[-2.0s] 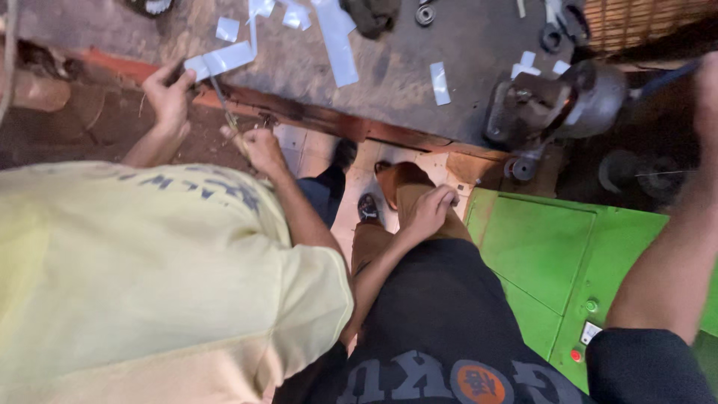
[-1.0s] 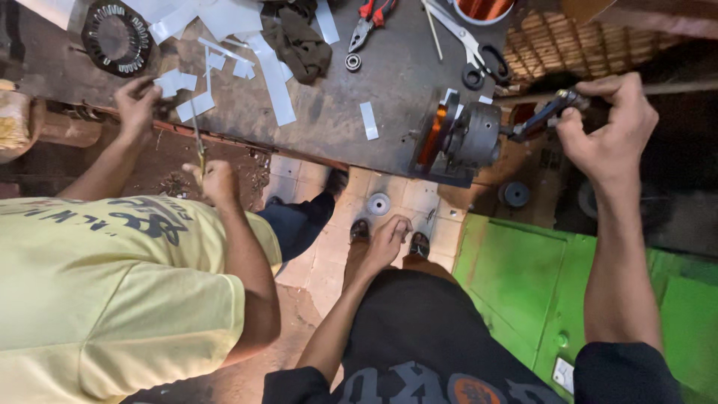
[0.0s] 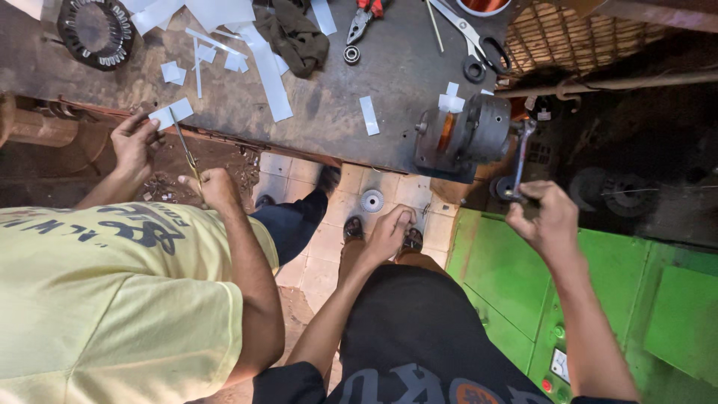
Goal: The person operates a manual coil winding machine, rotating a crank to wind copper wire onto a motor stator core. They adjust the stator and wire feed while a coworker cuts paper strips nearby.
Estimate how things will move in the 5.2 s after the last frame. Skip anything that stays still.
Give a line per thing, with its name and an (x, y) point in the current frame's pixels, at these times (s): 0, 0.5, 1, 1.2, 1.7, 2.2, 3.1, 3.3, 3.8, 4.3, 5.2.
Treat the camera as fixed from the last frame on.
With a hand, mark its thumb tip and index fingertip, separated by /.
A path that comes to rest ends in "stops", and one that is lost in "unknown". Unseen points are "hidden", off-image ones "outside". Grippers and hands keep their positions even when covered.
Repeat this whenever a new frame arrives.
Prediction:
metal crank with wooden handle: (521, 168) (503, 157) (523, 109) (529, 97) (561, 98) (540, 157) (520, 124) (521, 111) (546, 85) (528, 163) (517, 120)
right hand: (515, 203)/(531, 190) (495, 173)/(506, 157) (537, 107)/(538, 82) (550, 89)/(557, 64) (584, 90)/(601, 74) (546, 193)/(555, 173) (522, 140)/(518, 130) (531, 109)/(535, 97) (575, 82)/(587, 59) (538, 201)/(544, 184) (519, 116)/(524, 107)

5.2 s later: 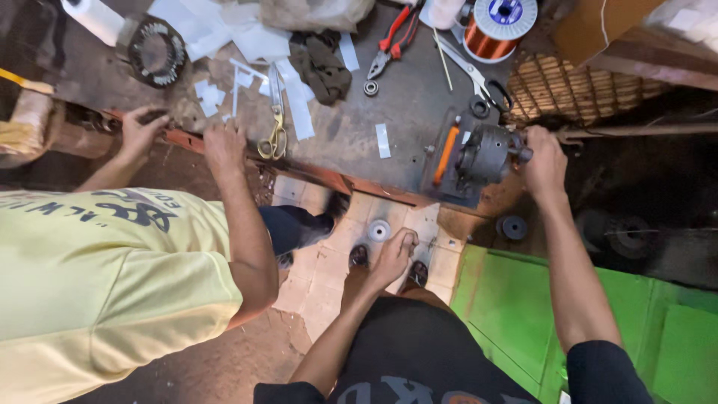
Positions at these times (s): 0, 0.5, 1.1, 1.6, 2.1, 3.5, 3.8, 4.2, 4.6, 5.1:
metal crank with wooden handle: (522, 149) (541, 118) (523, 191) (501, 179) (512, 145) (503, 179) (513, 160) (524, 130) (539, 136) (509, 195)
coil former with copper winding: (445, 154) (441, 152) (443, 163) (438, 159) (433, 156) (434, 163) stops
right hand: (523, 145)/(528, 138) (564, 110)/(573, 97) (542, 233)/(539, 207) (509, 208)/(507, 197) (531, 137)/(528, 126) (510, 208)/(507, 198) (511, 171)/(516, 165) (548, 122)/(551, 107) (562, 134)/(576, 120) (525, 237)/(517, 215)

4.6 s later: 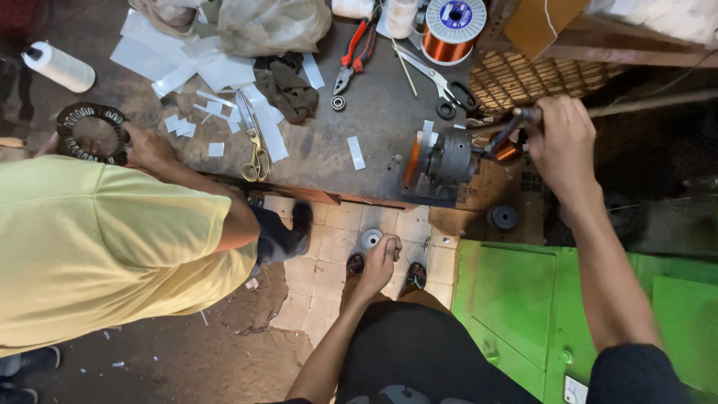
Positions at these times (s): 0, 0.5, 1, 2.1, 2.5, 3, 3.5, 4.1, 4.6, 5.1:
metal crank with wooden handle: (508, 129) (488, 189) (490, 156) (495, 183) (482, 166) (496, 122) (508, 161) (483, 170) (490, 127) (508, 143)
right hand: (529, 125)/(540, 110) (508, 228)/(498, 207) (490, 178)/(487, 171) (511, 217)/(510, 199) (488, 190)/(486, 183) (516, 117)/(517, 104) (531, 173)/(532, 155) (488, 194)/(485, 186) (512, 119)/(510, 112) (536, 144)/(542, 127)

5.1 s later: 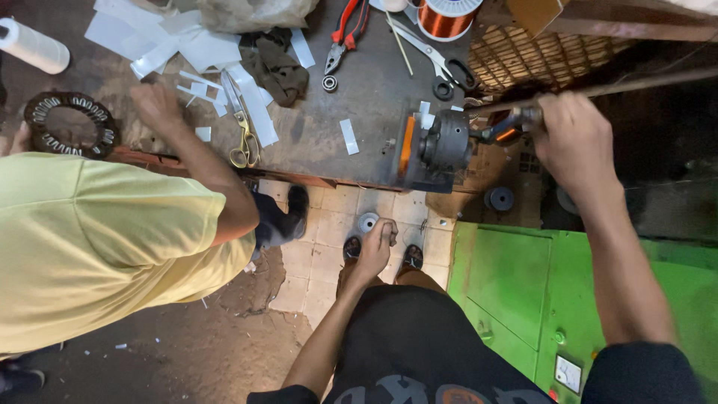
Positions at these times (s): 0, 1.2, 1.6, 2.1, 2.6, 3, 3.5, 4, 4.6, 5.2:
metal crank with wooden handle: (507, 123) (489, 113) (503, 114) (480, 171) (480, 135) (496, 101) (502, 143) (479, 172) (488, 119) (510, 131)
right hand: (536, 125)/(543, 107) (510, 102)/(512, 97) (533, 114)/(541, 93) (500, 205)/(496, 199) (490, 138)/(489, 132) (520, 87)/(522, 79) (529, 158)/(531, 135) (490, 206)/(489, 199) (501, 109)/(502, 105) (537, 140)/(543, 124)

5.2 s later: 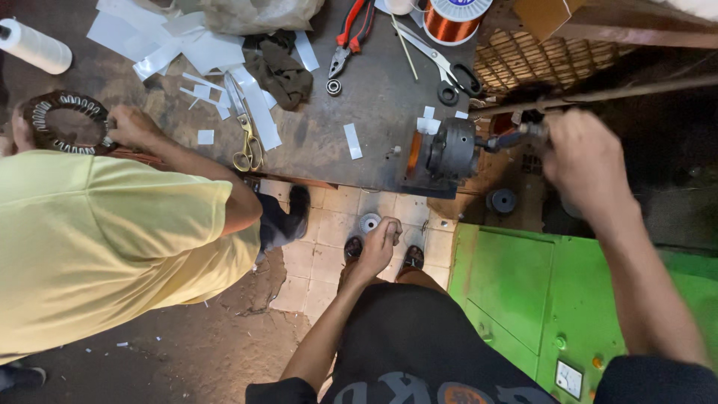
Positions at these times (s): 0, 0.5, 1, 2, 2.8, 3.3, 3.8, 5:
metal crank with wooden handle: (514, 137) (481, 182) (493, 149) (508, 112) (518, 133) (509, 136) (497, 119) (497, 119)
coil former with copper winding: (415, 151) (411, 158) (413, 155) (413, 151) (412, 159) (412, 150) (412, 150) (415, 134)
left hand: (394, 223)/(398, 229) (393, 223)/(397, 230) (394, 224)/(397, 229) (395, 220)/(398, 227) (396, 222)/(399, 226) (396, 225)/(402, 225) (395, 227)/(400, 225) (412, 232)/(421, 229)
right hand: (543, 146)/(549, 130) (496, 216)/(495, 208) (493, 159)/(491, 156) (537, 97)/(539, 79) (554, 127)/(553, 104) (526, 153)/(539, 132) (418, 195)/(427, 174) (417, 162)/(418, 138)

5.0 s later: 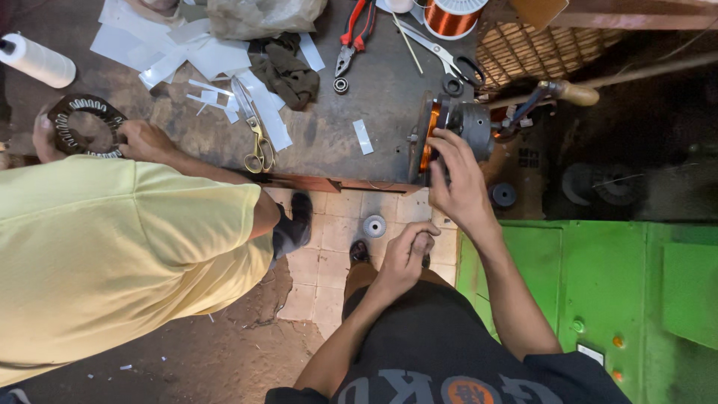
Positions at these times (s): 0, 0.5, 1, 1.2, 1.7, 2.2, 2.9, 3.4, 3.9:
coil former with copper winding: (430, 137) (434, 140) (432, 134) (434, 134) (425, 150) (421, 158) stops
left hand: (428, 235)/(436, 232) (399, 186)/(396, 170) (410, 143)/(410, 138) (408, 151)/(408, 143) (404, 162)/(409, 140) (411, 168)/(410, 154) (413, 166)/(410, 154) (385, 131)/(382, 128) (328, 215)/(330, 214)
right hand: (432, 164)/(433, 140) (433, 152)/(435, 140) (426, 164)/(425, 148) (419, 164)/(422, 151) (431, 159)/(431, 150) (433, 151)/(434, 146) (434, 149)/(435, 142) (429, 149)/(430, 142) (426, 144)/(427, 138)

